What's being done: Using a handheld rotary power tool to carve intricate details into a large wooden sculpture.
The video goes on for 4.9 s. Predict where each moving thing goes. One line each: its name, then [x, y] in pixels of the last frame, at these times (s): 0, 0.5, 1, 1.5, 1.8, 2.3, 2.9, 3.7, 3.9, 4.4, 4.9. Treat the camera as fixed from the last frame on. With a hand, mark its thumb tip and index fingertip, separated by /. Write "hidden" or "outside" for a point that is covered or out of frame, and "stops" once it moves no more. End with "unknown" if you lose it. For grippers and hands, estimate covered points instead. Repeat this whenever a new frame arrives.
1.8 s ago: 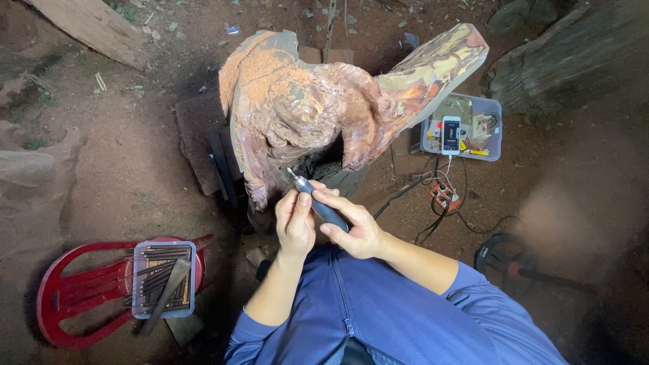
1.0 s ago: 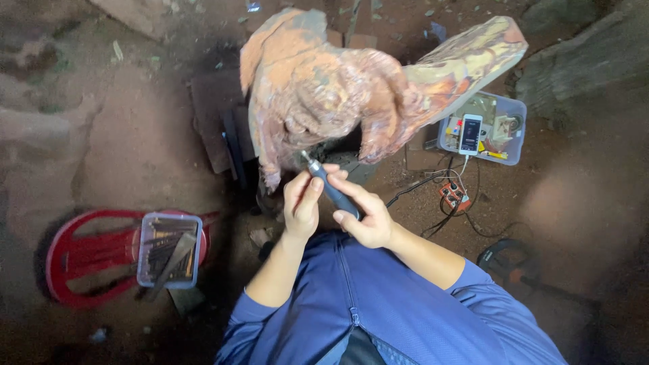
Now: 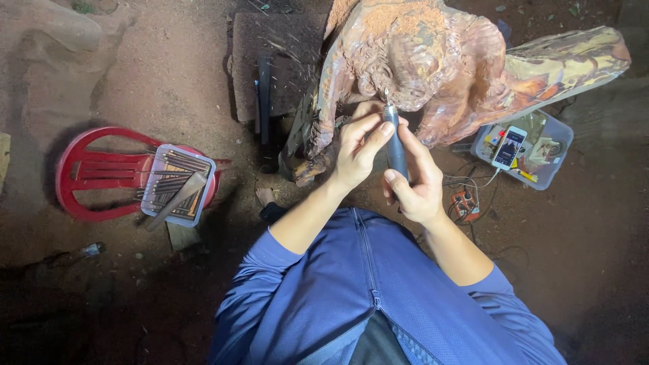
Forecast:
dark blue-grey rotary carving tool: [396, 149] [399, 145] [401, 150] [396, 152] [380, 160] [384, 122] [375, 116] stops
left hand: [392, 125]/[404, 123] [398, 123]/[405, 125] [404, 125]/[414, 133] [389, 133]/[403, 138] [374, 141]/[390, 144] [374, 107]/[393, 95] [370, 94]/[387, 84] [366, 103]/[387, 86] [366, 96]/[384, 83] stops
right hand: [388, 169]/[404, 120] [389, 167]/[407, 120] [391, 170]/[407, 132] [394, 174]/[402, 123] [378, 182]/[388, 129] [380, 151]/[389, 107] [370, 142]/[372, 102] [380, 143]/[384, 101] [378, 138]/[381, 95] stops

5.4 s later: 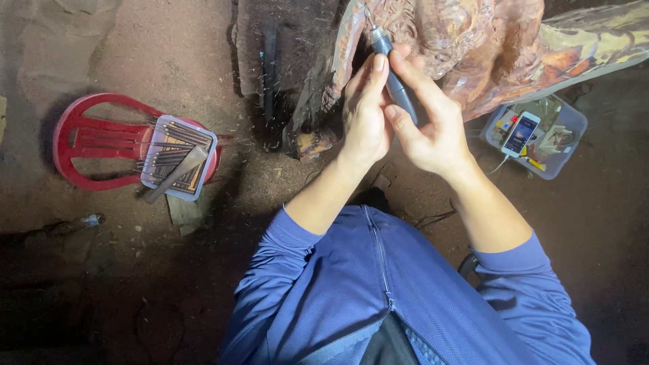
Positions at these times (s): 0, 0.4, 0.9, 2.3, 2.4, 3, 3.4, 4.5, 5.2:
dark blue-grey rotary carving tool: [393, 79] [403, 118] [378, 90] [377, 83] [377, 84] [377, 82] [377, 83] [420, 86] [420, 80]
left hand: [381, 61]/[400, 47] [396, 99]/[397, 83] [372, 74]/[364, 83] [374, 67]/[362, 83] [374, 66]/[362, 83] [374, 64]/[360, 83] [374, 64]/[359, 84] [399, 68]/[424, 54] [395, 59]/[418, 47]
right hand: [391, 108]/[397, 59] [392, 144]/[412, 95] [369, 118]/[386, 68] [368, 109]/[386, 63] [367, 109]/[386, 63] [368, 109]/[385, 63] [367, 110]/[386, 61] [429, 117]/[422, 62] [427, 107]/[413, 51]

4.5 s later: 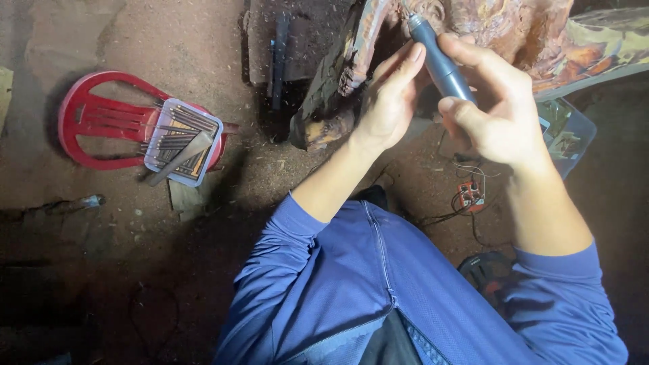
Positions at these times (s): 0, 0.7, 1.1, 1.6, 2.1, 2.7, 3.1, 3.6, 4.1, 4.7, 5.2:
dark blue-grey rotary carving tool: [442, 69] [444, 62] [441, 61] [439, 61] [438, 61] [435, 62] [434, 65] [429, 65] [434, 65] [413, 91] [414, 100]
left hand: [422, 49]/[449, 36] [419, 39]/[444, 27] [417, 40]/[443, 31] [413, 39]/[439, 33] [414, 41]/[436, 39] [414, 41]/[436, 39] [417, 41]/[433, 47] [410, 41]/[440, 38] [416, 42]/[431, 49] [398, 80]/[416, 73] [393, 97]/[385, 78]
right hand: [450, 101]/[447, 42] [449, 90]/[439, 30] [445, 91]/[438, 31] [440, 90]/[434, 29] [439, 92]/[433, 29] [434, 92]/[433, 34] [433, 93]/[437, 34] [430, 94]/[432, 33] [432, 93]/[435, 34] [402, 119]/[426, 71] [395, 130]/[434, 91]

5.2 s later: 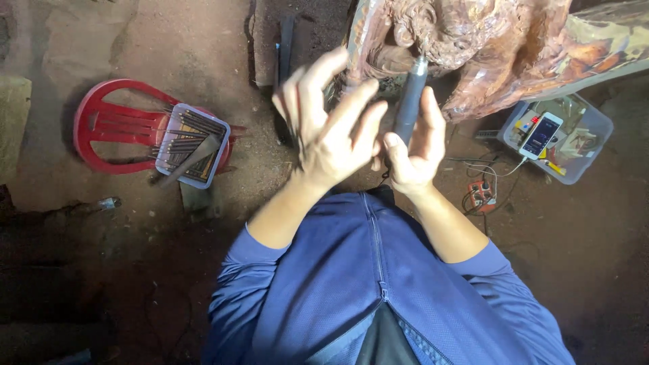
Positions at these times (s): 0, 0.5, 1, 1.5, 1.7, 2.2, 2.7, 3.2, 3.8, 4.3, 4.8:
dark blue-grey rotary carving tool: [410, 103] [390, 80] [389, 68] [387, 69] [388, 70] [390, 72] [388, 75] [405, 79] [412, 92] [405, 75] [409, 130]
left hand: [385, 102]/[376, 83] [391, 64]/[375, 75] [392, 59]/[373, 68] [390, 60]/[373, 69] [390, 60]/[373, 71] [392, 64]/[376, 73] [391, 66]/[376, 75] [402, 79]/[388, 71] [395, 73]/[423, 59] [387, 54]/[414, 56] [403, 119]/[413, 108]
right hand: [391, 133]/[430, 93] [374, 111]/[405, 65] [379, 90]/[402, 53] [377, 90]/[399, 56] [378, 90]/[401, 56] [379, 93]/[404, 58] [379, 96]/[403, 61] [392, 110]/[425, 71] [406, 122]/[417, 66] [402, 105]/[408, 47] [404, 161]/[410, 112]

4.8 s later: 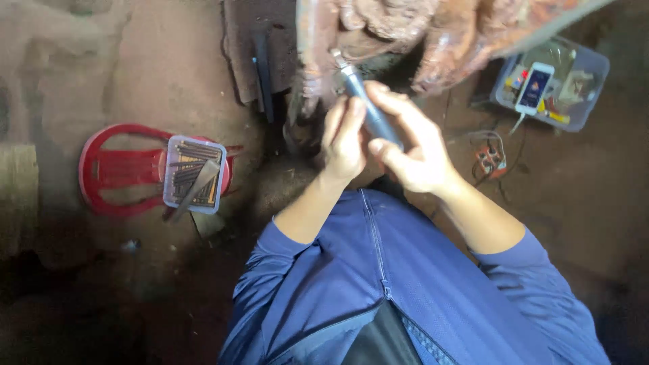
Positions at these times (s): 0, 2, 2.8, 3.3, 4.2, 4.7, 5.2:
dark blue-grey rotary carving tool: [369, 108] hidden hidden hidden [524, 118] [546, 106] [528, 41]
right hand: [368, 140]/[361, 91] [534, 100]/[542, 76] [548, 110]/[553, 101] [543, 121]/[551, 105] [559, 123]/[564, 111] [541, 133]/[538, 92] [537, 67]/[532, 18]

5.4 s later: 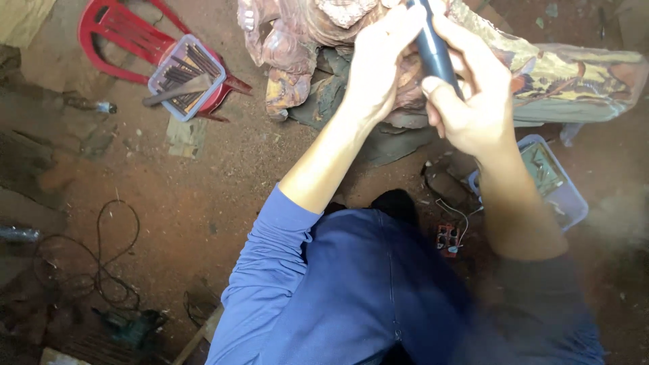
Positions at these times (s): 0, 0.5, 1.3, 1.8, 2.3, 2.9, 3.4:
dark blue-grey rotary carving tool: [434, 53] [361, 43] [413, 61] [426, 44] [416, 38] [419, 33] [408, 34]
left hand: [423, 19]/[431, 16] [454, 107]/[455, 44] [394, 28]/[416, 8] outside/[418, 3] outside outside outside
right hand: [433, 82]/[439, 22] [348, 70]/[371, 17] [409, 86]/[425, 36] [416, 77]/outside [406, 67]/outside [413, 65]/outside [392, 65]/outside

